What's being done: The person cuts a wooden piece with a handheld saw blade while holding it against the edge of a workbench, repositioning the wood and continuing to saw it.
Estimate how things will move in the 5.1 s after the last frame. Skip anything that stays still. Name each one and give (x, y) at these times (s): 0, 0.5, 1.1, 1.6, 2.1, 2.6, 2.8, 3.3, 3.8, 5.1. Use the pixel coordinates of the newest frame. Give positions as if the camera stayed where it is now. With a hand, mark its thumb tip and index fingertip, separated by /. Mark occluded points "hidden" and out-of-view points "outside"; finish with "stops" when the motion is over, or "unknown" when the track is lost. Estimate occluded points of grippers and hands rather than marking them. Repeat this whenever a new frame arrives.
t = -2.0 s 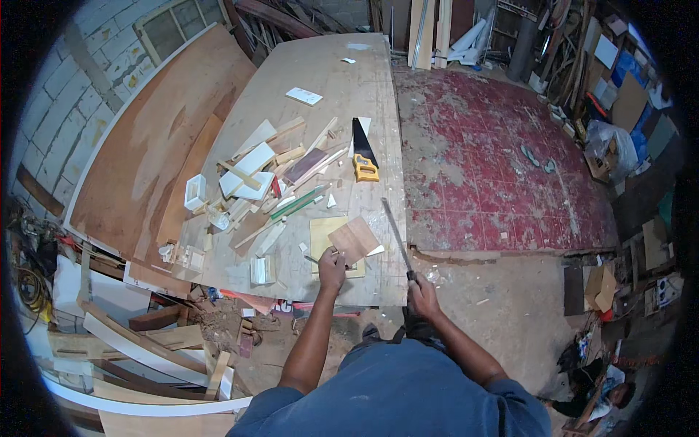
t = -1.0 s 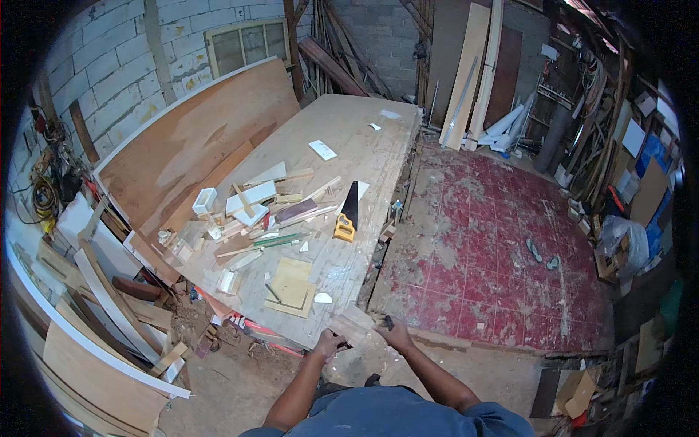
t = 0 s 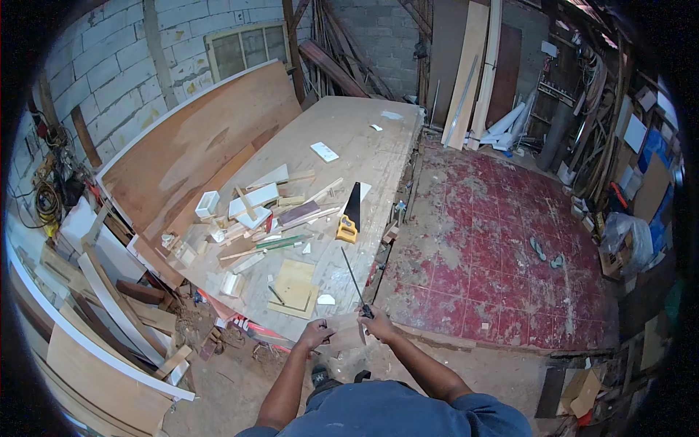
small square brown plywood piece: (345, 332) (324, 306) (324, 298) (345, 303) (352, 309) (348, 342) stops
thin saw with black handle: (356, 285) (341, 260) (350, 261) (368, 268) (379, 274) (376, 316) (379, 323) (375, 323) (363, 318) (363, 322)
left hand: (336, 332)/(334, 326) (312, 310)/(311, 305) (306, 295)/(310, 290) (328, 297)/(330, 291) (335, 304)/(340, 302) (334, 341)/(338, 328) (334, 350)/(340, 324) (330, 353)/(342, 324) (328, 356)/(340, 322) (336, 359)/(351, 326)
right hand: (358, 318)/(357, 312) (338, 296)/(338, 290) (340, 292)/(341, 286) (359, 295)/(361, 293) (369, 300)/(371, 297) (365, 338)/(368, 332) (367, 343)/(369, 337) (363, 343)/(366, 337) (351, 340)/(354, 336) (352, 343)/(354, 342)

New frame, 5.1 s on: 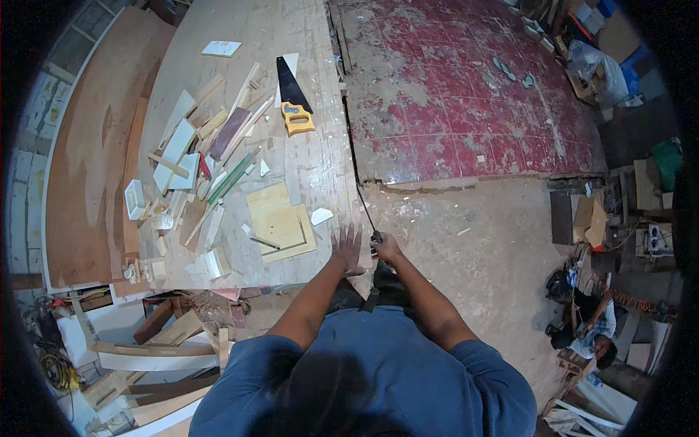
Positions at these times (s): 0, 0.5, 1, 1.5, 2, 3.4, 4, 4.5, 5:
thin saw with black handle: (368, 214) (371, 234) (374, 238) (365, 255) (367, 260) (366, 274) (366, 273) (368, 275) (366, 269)
right hand: (369, 243)/(369, 240) (373, 255)/(372, 245) (373, 263)/(376, 256) (362, 274)/(370, 257) (367, 284)/(374, 266) (367, 294)/(375, 284) (367, 293)/(375, 284) (370, 292)/(375, 288) (368, 285)/(371, 284)

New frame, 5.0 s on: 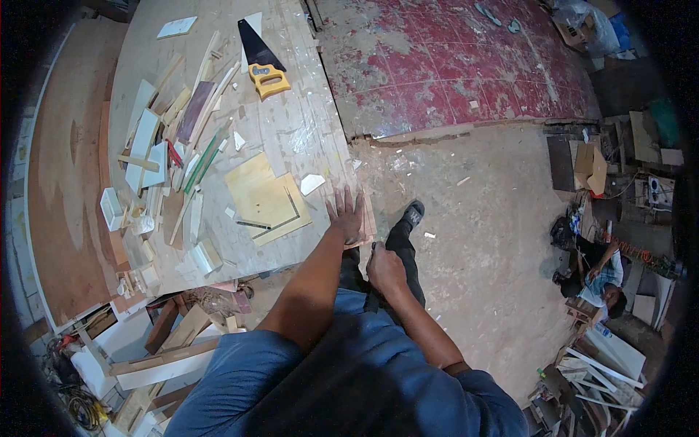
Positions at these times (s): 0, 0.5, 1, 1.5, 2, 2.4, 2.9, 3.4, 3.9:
thin saw with black handle: (371, 237) (369, 237) (371, 235) (370, 236) (374, 237) (368, 226) (366, 221) (365, 212) (367, 212)
left hand: (366, 239)/(358, 193) (363, 238)/(358, 192) (365, 238)/(358, 192) (365, 238)/(358, 191) (366, 238)/(359, 191) (365, 232)/(360, 190) (358, 225)/(360, 192) (362, 234)/(359, 193) (367, 227)/(360, 193)
right hand: (377, 255)/(379, 252) (374, 255)/(379, 250) (377, 252)/(383, 246) (373, 253)/(377, 250) (377, 257)/(381, 256) (371, 233)/(376, 232) (366, 228)/(374, 226) (360, 218)/(371, 216) (367, 223)/(376, 217)

